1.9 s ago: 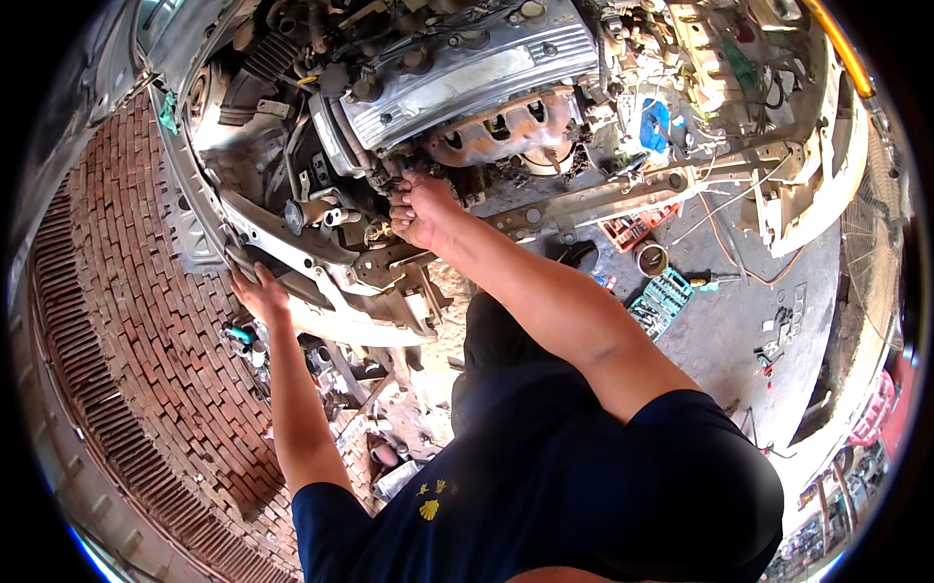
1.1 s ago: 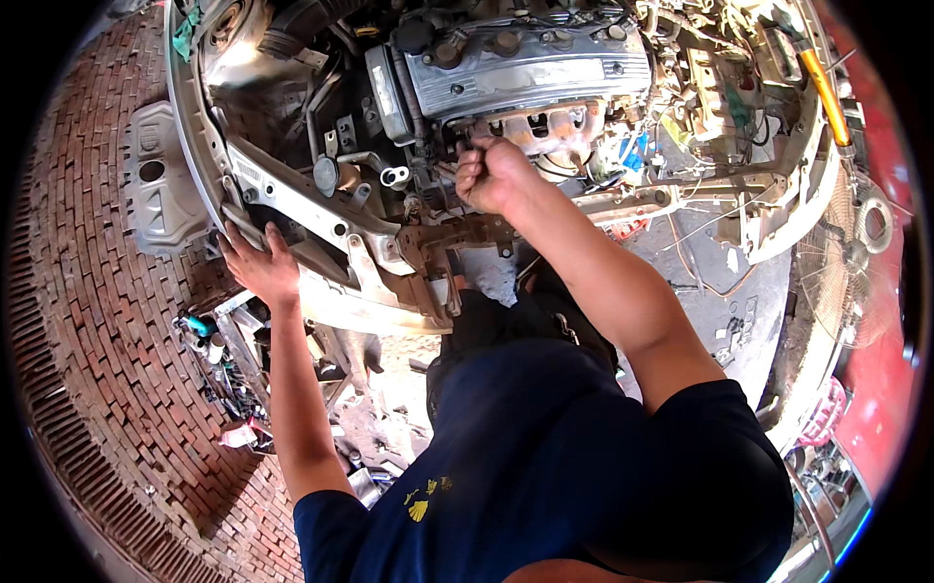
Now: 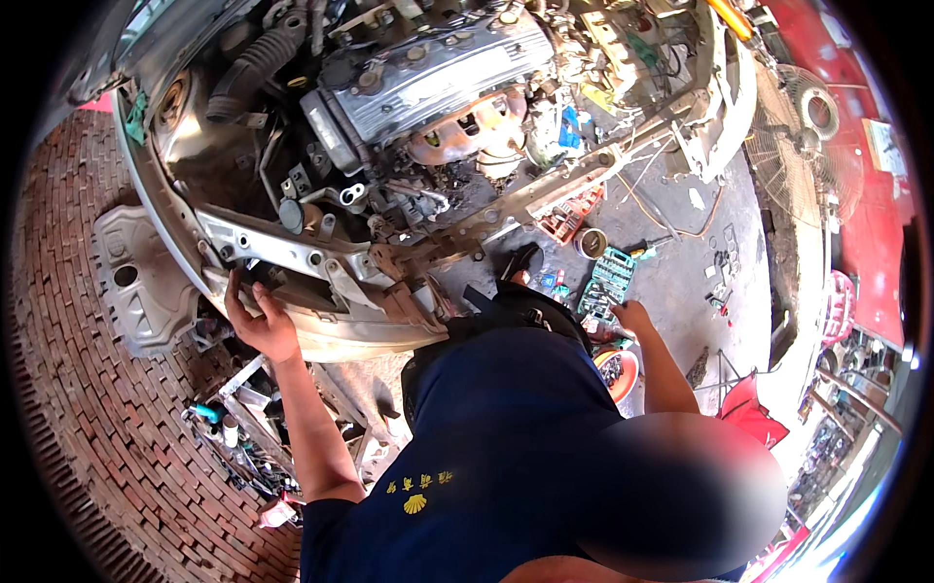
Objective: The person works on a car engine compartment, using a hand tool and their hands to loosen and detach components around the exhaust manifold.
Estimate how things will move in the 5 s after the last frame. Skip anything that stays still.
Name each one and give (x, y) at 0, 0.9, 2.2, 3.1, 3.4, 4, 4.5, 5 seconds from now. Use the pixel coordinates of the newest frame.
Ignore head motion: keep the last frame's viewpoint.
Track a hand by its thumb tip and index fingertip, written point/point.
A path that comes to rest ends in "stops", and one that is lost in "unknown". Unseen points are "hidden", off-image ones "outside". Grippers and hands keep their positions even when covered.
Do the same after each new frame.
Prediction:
long metal wrench: (609, 300) (486, 210) hidden hidden hidden hidden hidden hidden
left hand: (253, 283)/(234, 273) (254, 283)/(236, 272) (261, 303)/(248, 280) (491, 249)/(467, 226) (431, 160)/(421, 155) (425, 158)/(418, 149) (426, 156)/(412, 153) (503, 180)/(470, 178)
right hand: (611, 307)/(620, 312) (506, 221)/(516, 224) (460, 169)/(462, 167) (461, 172)/(474, 180) (462, 172)/(462, 168) (468, 177)/(467, 173) (468, 180)/(467, 179) (473, 183)/(474, 186)

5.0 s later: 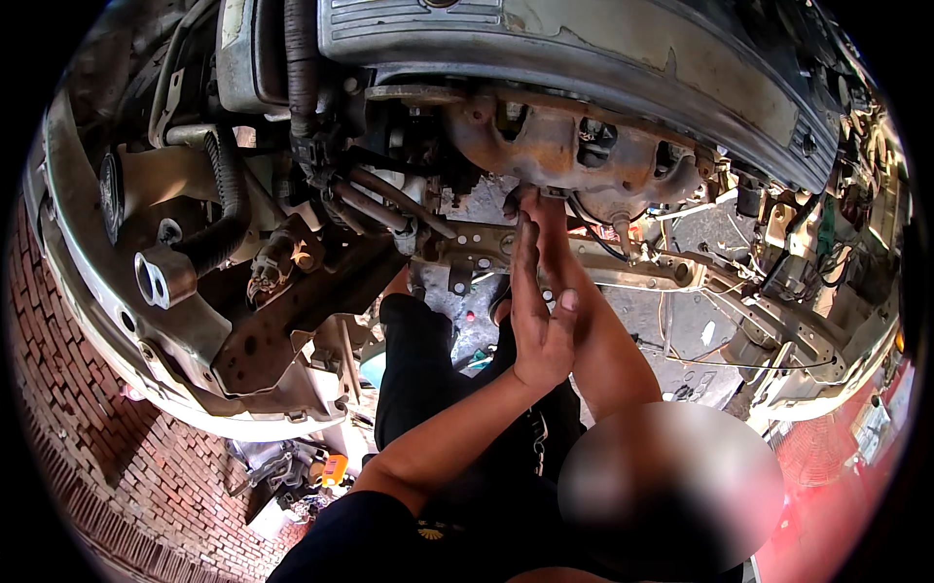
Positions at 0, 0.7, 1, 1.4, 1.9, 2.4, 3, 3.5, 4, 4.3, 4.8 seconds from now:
long metal wrench: hidden hidden hidden (515, 198) (528, 350) (504, 385) (440, 179) (407, 116) (373, 176) (366, 175) (395, 204)
left hand: (573, 290)/(523, 222) (535, 318)/(505, 267) (516, 298)/(479, 238) (506, 297)/(478, 244) (527, 332)/(520, 283) (260, 478)/(223, 428) (115, 347)/(102, 302) (113, 350)/(105, 304) (109, 345)/(102, 298) (110, 345)/(104, 300) (93, 300)/(51, 264)
right hand: (521, 193)/(519, 195) (495, 167)/(494, 156) (505, 180)/(500, 164) (523, 222)/(521, 215) (545, 385)/(538, 377) (521, 473)/(514, 448) (466, 181)/(438, 193) (376, 136)/(373, 145) (352, 189)/(344, 206) (356, 178)/(340, 198) (410, 164)/(389, 211)

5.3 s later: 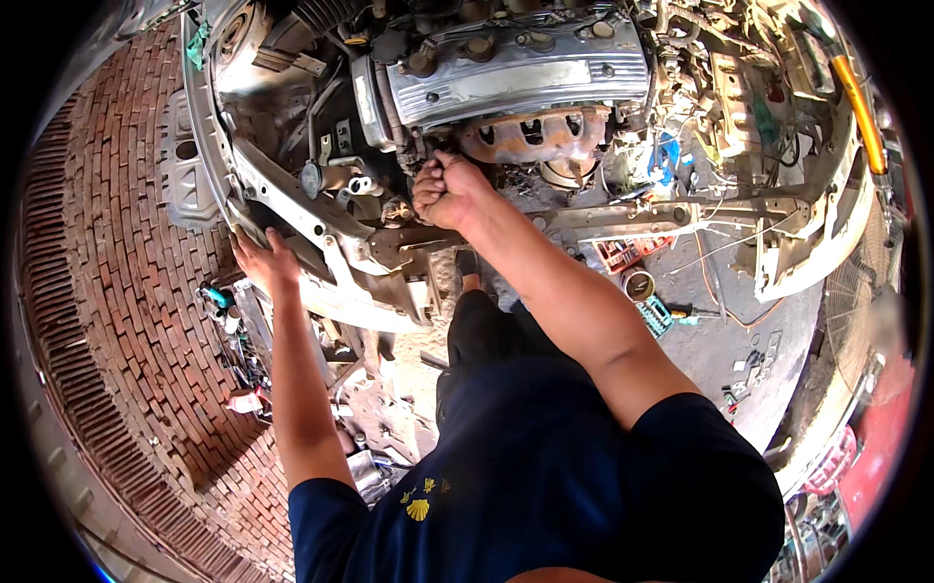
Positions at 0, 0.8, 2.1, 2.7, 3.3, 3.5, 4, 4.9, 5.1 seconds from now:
long metal wrench: (433, 160) (431, 164) (504, 170) hidden hidden hidden hidden hidden hidden
left hand: (268, 228)/(232, 228) (275, 222)/(238, 224) (513, 241)/(488, 213) (482, 169)/(481, 149) (472, 174)/(474, 147) (467, 176)/(467, 149) (476, 163)/(452, 145) (482, 159)/(455, 141) (483, 159)/(453, 142)
right hand: (429, 153)/(438, 167) (440, 148)/(423, 158) (511, 178)/(513, 170) (518, 172)/(519, 169) (517, 178)/(515, 178) (512, 178)/(510, 177) (521, 178)/(513, 173) (513, 190)/(509, 174) (513, 187)/(506, 172)

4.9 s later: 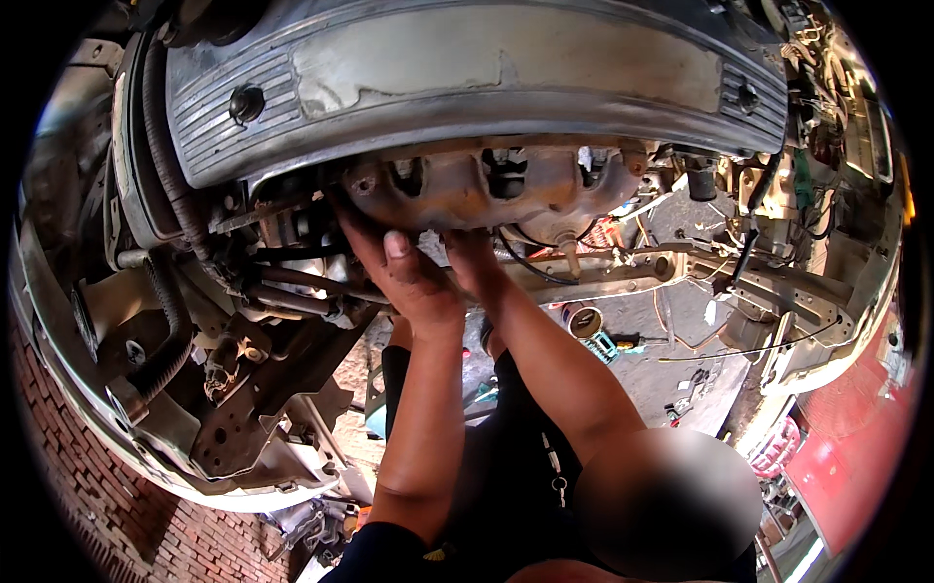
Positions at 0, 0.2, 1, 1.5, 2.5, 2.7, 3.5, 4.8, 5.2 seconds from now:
long metal wrench: hidden hidden hidden hidden hidden hidden (469, 248) (330, 276) (274, 291)
left hand: (393, 239)/(341, 180) (396, 240)/(338, 183) (490, 311)/(411, 253) (492, 377)/(451, 334) (396, 238)/(376, 195) (389, 232)/(373, 184) (477, 285)/(428, 247) (141, 454)/(117, 419) (138, 459)/(117, 419)
right hand: (440, 232)/(435, 207) (441, 229)/(431, 204) (452, 240)/(439, 225) (433, 228)/(416, 209) (463, 231)/(463, 208) (462, 224)/(458, 205) (484, 272)/(483, 258) (338, 249)/(319, 290) (266, 274)/(259, 300)

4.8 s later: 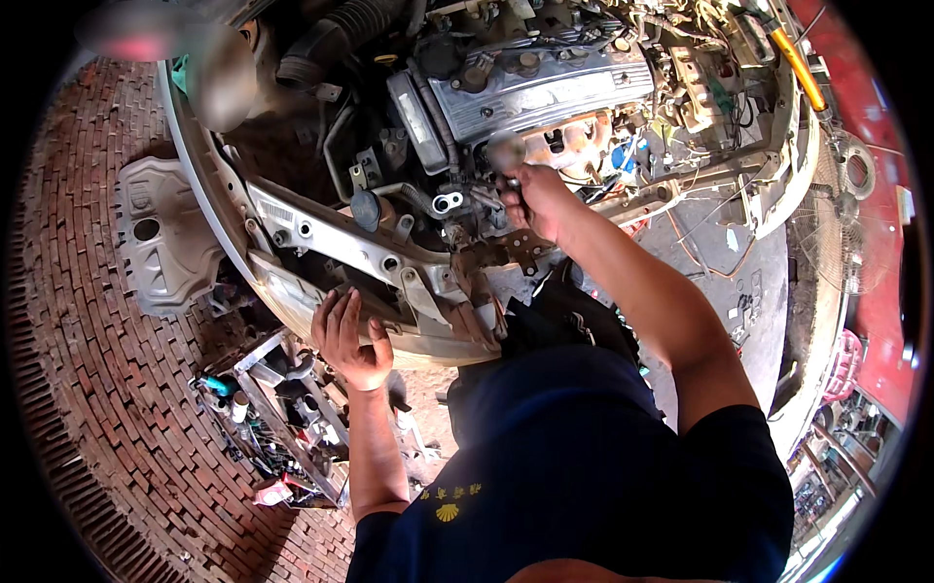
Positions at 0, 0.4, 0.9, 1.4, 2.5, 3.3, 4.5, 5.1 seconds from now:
long metal wrench: (506, 179) (477, 195) (471, 192) (488, 199) (487, 181) (569, 242) hidden hidden
left hand: (374, 318)/(357, 292) (372, 319)/(356, 293) (372, 316)/(357, 290) (316, 293)/(268, 300) (304, 294)/(260, 298) (314, 285)/(266, 296) (525, 179)/(497, 170) (499, 183)/(492, 164)
right hand: (507, 170)/(504, 184) (472, 189)/(469, 202) (466, 189)/(466, 206) (490, 191)/(489, 207) (480, 175)/(502, 184) (577, 236)/(577, 258) (526, 182)/(522, 180) (523, 203)/(523, 191)

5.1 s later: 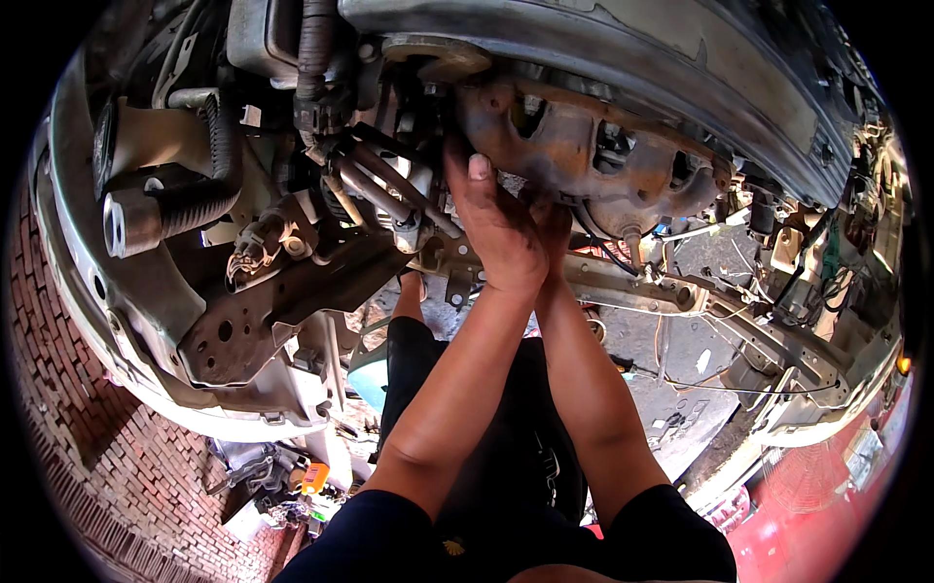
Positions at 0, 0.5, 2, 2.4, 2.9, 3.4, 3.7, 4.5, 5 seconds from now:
left hand: (462, 160)/(479, 118) (494, 164)/(453, 99) (521, 167)/(459, 106) (540, 172)/(454, 108) (524, 176)/(443, 104) (523, 176)/(438, 109) (543, 177)/(458, 102) (553, 194)/(452, 104) (555, 180)/(462, 100)
right hand: (511, 200)/(521, 185) (521, 207)/(522, 194) (515, 204)/(507, 199) (521, 203)/(514, 198) (509, 208)/(509, 190) (497, 214)/(508, 185) (521, 201)/(518, 184) (534, 220)/(526, 190) (516, 205)/(520, 189)

